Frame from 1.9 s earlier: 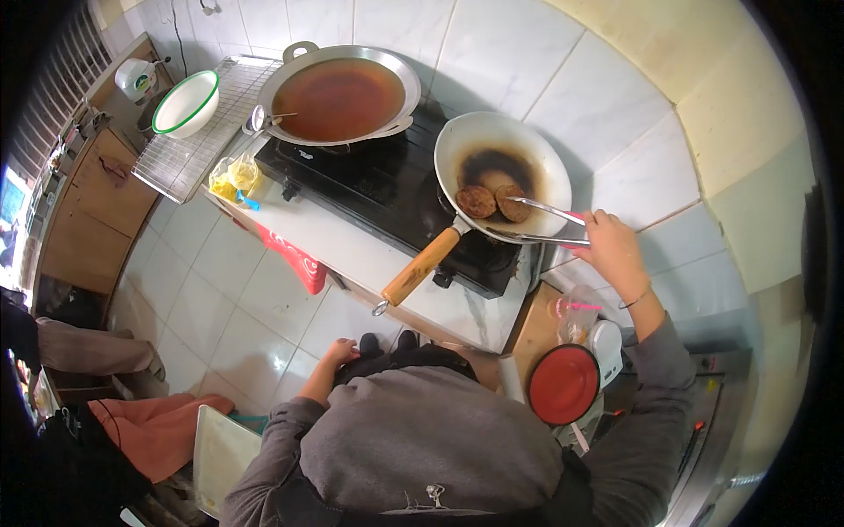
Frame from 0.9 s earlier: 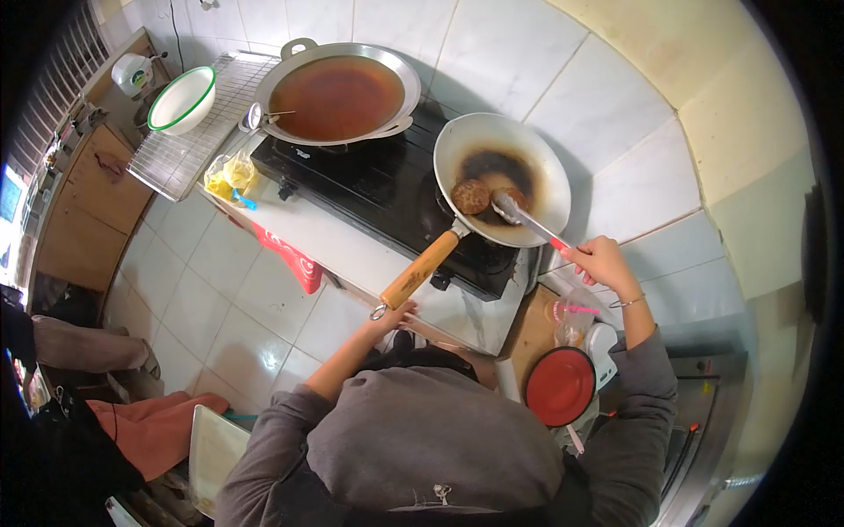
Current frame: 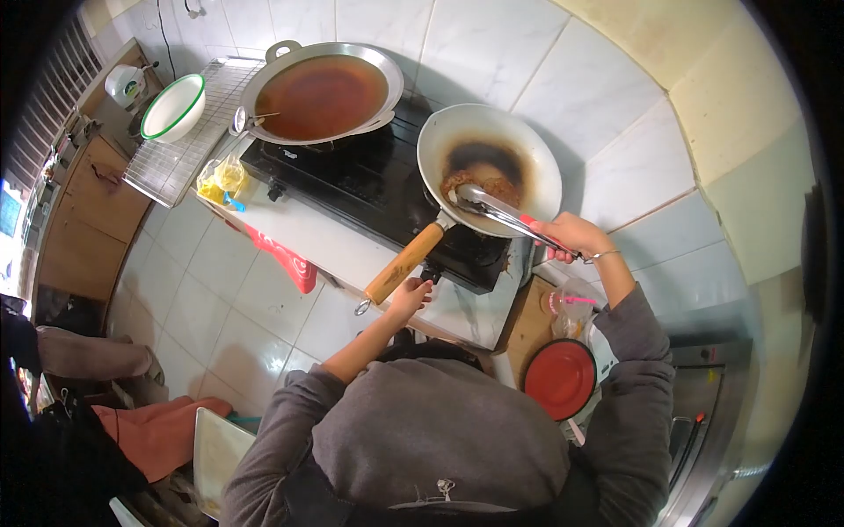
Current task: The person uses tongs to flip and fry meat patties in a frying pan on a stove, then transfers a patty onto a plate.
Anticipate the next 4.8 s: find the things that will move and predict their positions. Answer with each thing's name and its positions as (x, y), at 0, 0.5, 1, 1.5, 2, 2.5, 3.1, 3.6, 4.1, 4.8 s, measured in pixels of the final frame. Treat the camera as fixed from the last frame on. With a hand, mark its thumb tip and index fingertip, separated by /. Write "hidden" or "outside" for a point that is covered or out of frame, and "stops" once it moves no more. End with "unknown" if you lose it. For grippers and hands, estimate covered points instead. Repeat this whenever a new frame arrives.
metal tongs with red grips: (510, 219) (508, 217) (509, 216) (514, 211) (514, 206) (544, 193) (514, 214) (538, 199) (508, 205) (504, 207)
browned meat patty: (458, 186) (458, 186) (458, 186) (458, 186) (458, 186) (458, 186) (460, 187) (477, 174) (452, 179) (453, 172)
left hand: (430, 281)/(428, 286) (430, 281)/(429, 285) (430, 282)/(430, 286) (431, 279)/(427, 283) (421, 295)/(423, 300) (379, 323)/(385, 327) (358, 319)/(361, 321) (349, 316)/(351, 319) (342, 317)/(346, 321) (336, 318)/(341, 320)
right hand: (534, 223)/(546, 246) (527, 220)/(540, 243) (535, 220)/(545, 244) (537, 208)/(551, 234) (536, 206)/(553, 230) (569, 226)/(584, 216) (541, 244)/(549, 215) (567, 221)/(571, 231) (544, 234)/(549, 235) (536, 231)/(543, 227)

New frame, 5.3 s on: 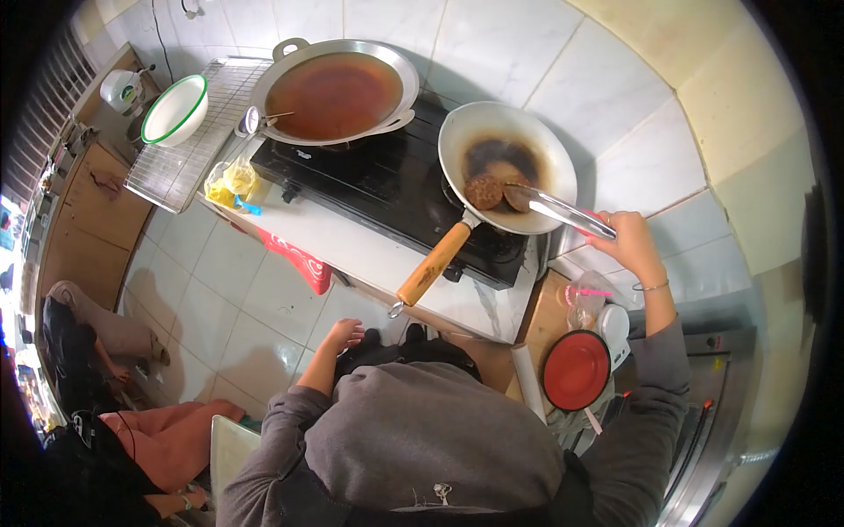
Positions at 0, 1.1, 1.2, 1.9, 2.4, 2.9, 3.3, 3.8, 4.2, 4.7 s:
metal tongs with red grips: (564, 213) (537, 212) (537, 212) (538, 214) (538, 221) (532, 208) (538, 205) (541, 200) (540, 207) (540, 208)
left hand: (359, 320)/(360, 323) (373, 327)/(375, 329) (375, 326)/(377, 328) (374, 332)/(376, 334) (366, 343)/(367, 344) (367, 348)/(370, 352) (366, 348)/(371, 353) (367, 347)/(369, 350) (365, 339)/(367, 340) (365, 329)/(366, 333)
right hand: (589, 239)/(601, 227) (566, 220)/(577, 236) (566, 222)/(577, 238) (564, 220)/(578, 240) (559, 214)/(574, 237) (559, 200)/(575, 220) (559, 199)/(579, 218) (564, 194)/(582, 212) (560, 202)/(577, 226) (568, 209)/(581, 230)

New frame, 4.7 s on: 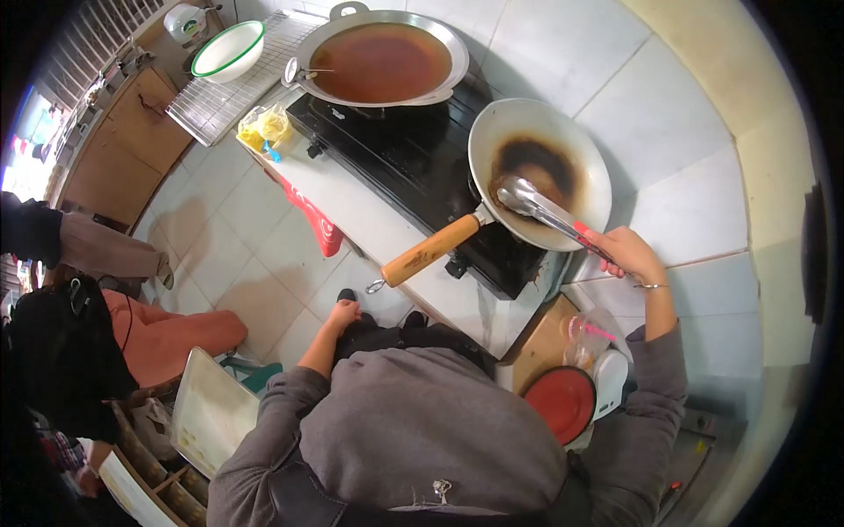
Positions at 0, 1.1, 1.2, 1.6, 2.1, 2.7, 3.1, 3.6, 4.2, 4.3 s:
metal tongs with red grips: (561, 221) (571, 220) (569, 211) (594, 192) (578, 180) (581, 183) (605, 371) (540, 445) (613, 294) (593, 271)
browned meat patty: (505, 190) (510, 180) (518, 175) (541, 157) (529, 139) (527, 134) (604, 277) (558, 405) (556, 396) (556, 396)
left hand: (358, 302)/(359, 306) (362, 302)/(363, 305) (360, 302)/(361, 305) (361, 301)/(362, 304) (356, 302)/(360, 305) (354, 301)/(355, 303) (349, 290)/(347, 294) (346, 285)/(343, 285) (353, 295)/(352, 299) (353, 294)/(353, 299)
right hand: (590, 230)/(599, 258) (588, 249)/(602, 223) (593, 244)/(609, 228) (618, 218)/(624, 239) (596, 195)/(609, 214) (610, 199)/(605, 221) (614, 427)/(588, 432) (534, 465)/(516, 473) (608, 346)/(638, 338) (593, 313)/(624, 312)

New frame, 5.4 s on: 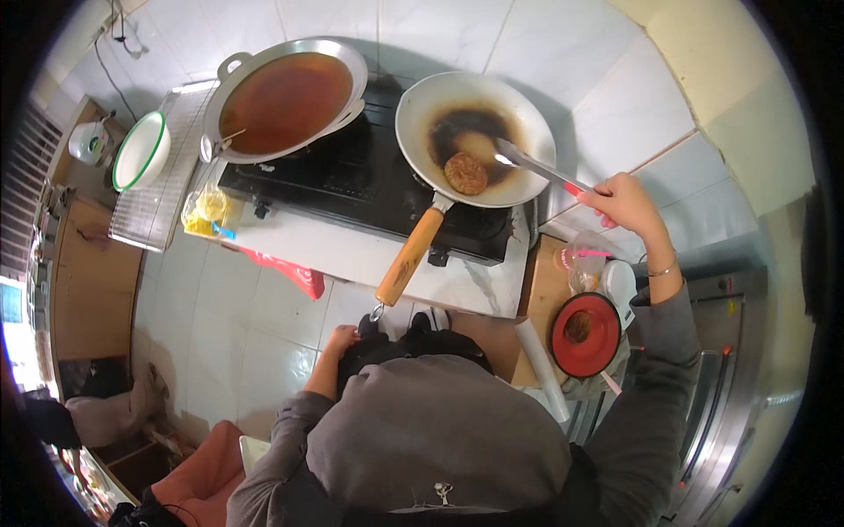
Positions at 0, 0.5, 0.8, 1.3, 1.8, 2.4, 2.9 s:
metal tongs with red grips: (551, 175) (531, 186) (540, 184) (539, 174) (530, 167) (532, 180) (535, 170)
right hand: (581, 196)/(597, 208) (558, 200)/(585, 211) (559, 177)/(572, 200) (556, 173)/(573, 198) (554, 161)/(568, 191) (560, 180)/(582, 200) (565, 168)/(583, 190)

